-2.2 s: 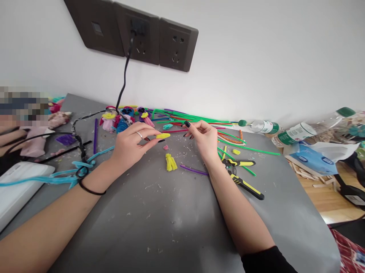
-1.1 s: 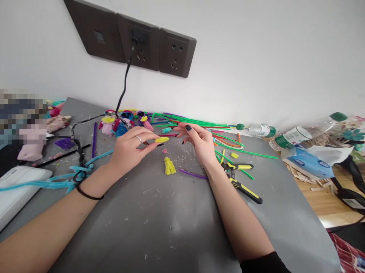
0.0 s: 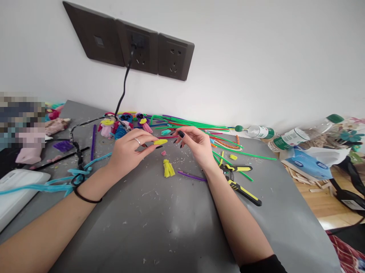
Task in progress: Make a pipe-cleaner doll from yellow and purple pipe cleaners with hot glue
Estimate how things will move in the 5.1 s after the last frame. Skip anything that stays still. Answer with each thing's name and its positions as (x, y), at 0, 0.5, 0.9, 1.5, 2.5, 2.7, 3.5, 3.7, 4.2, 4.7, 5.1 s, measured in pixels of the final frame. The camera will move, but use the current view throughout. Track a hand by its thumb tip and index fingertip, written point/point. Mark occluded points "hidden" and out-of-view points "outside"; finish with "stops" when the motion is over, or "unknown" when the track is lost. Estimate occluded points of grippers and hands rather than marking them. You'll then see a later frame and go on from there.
right hand: (179, 132)/(177, 131) (181, 133)/(181, 132) (189, 140)/(189, 139) (184, 133)/(189, 132) (190, 137)/(196, 133) (191, 138)/(197, 134) (195, 138)/(202, 135) (194, 138)/(203, 134) (197, 138)/(204, 135) (198, 139)/(203, 137) (197, 140)/(201, 139)

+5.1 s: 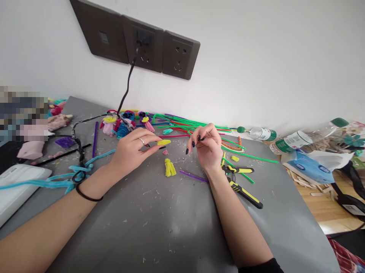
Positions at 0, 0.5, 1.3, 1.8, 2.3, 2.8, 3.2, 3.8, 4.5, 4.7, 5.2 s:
small folded yellow pipe-cleaner piece: (164, 143) (163, 142) (165, 144) (166, 141) (171, 134) (167, 137) (165, 138) stops
left hand: (160, 143)/(163, 142) (159, 143)/(161, 142) (160, 144)/(163, 145) (158, 141)/(163, 139) (165, 146)/(170, 147) (164, 147)/(167, 148) (159, 148)/(164, 150) (160, 148)/(166, 146) (155, 144)/(161, 144) (158, 147)/(165, 145) (157, 146)/(163, 148)
right hand: (199, 141)/(203, 139) (182, 136)/(181, 131) (169, 147)/(167, 148) (170, 144)/(170, 146) (172, 140)/(175, 144) (166, 143)/(173, 145) (166, 145)/(172, 147) (165, 144)/(172, 146) (165, 143)/(172, 147) (166, 143)/(172, 146) (165, 145)/(171, 148)

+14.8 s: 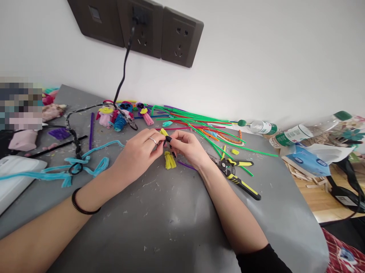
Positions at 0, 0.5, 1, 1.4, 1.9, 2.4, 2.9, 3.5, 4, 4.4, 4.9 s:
small folded yellow pipe-cleaner piece: (164, 133) (166, 130) (165, 130) (164, 130) (165, 130) (170, 125) (170, 125) (167, 127) (155, 132) (155, 133) (157, 134)
left hand: (159, 140)/(167, 142) (158, 137)/(164, 137) (164, 138)/(166, 138) (165, 138)/(165, 140) (163, 137)/(164, 139) (155, 133)/(156, 136) (154, 129)/(152, 135) (155, 120)/(152, 132) (164, 132)/(159, 132) (161, 132)/(158, 132) (166, 134)/(159, 134)
right hand: (163, 139)/(171, 144) (168, 134)/(174, 142) (166, 135)/(172, 141) (164, 135)/(172, 140) (164, 134)/(171, 140) (170, 128)/(175, 136) (170, 129)/(175, 136) (167, 134)/(171, 136) (163, 139)/(164, 135) (167, 137)/(162, 136) (167, 139)/(163, 141)

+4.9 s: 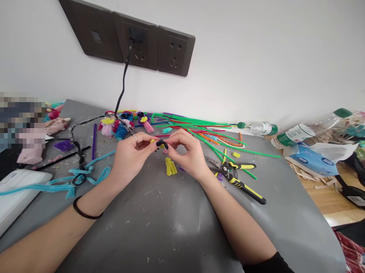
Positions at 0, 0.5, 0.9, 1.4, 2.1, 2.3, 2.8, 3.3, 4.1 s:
small folded yellow pipe-cleaner piece: (157, 142) (156, 142) (156, 142) (158, 144) (162, 145) (162, 145) (163, 147) (158, 144) (156, 143)

